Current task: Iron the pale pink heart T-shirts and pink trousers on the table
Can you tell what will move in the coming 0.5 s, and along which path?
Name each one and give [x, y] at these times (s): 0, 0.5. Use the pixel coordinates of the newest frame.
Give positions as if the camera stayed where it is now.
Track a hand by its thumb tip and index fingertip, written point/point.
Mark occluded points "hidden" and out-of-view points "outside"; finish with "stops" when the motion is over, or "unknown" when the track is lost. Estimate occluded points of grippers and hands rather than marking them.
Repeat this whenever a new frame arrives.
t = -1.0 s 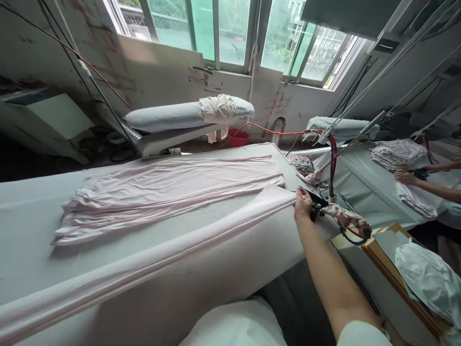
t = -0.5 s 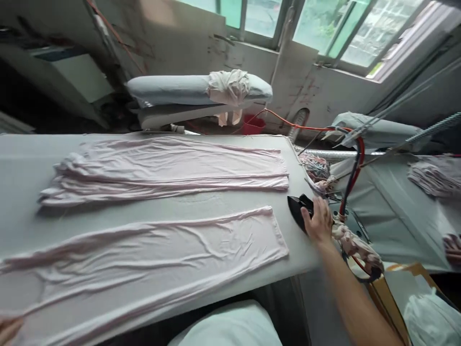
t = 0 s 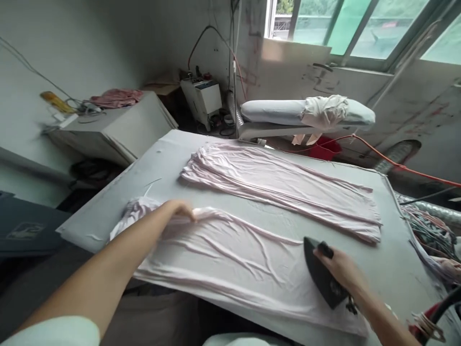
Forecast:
black steam iron: [326, 273] [189, 234]
pale pink trousers: [223, 259] [179, 253]
left hand: [201, 207]/[195, 205] [135, 222]/[127, 218]
right hand: [316, 249]/[321, 256] [186, 224]/[196, 223]

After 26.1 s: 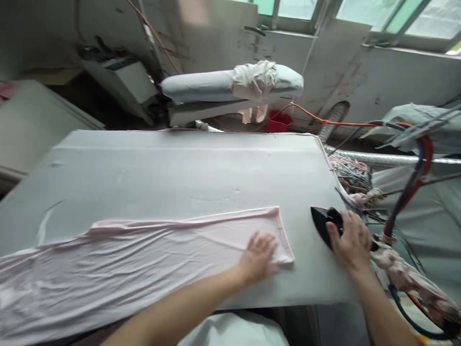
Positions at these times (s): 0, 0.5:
black steam iron: [333, 229] [251, 236]
pale pink trousers: [137, 264] [157, 276]
left hand: [281, 259]/[279, 237] [123, 227]/[132, 228]
right hand: [324, 227]/[328, 220] [252, 218]/[261, 224]

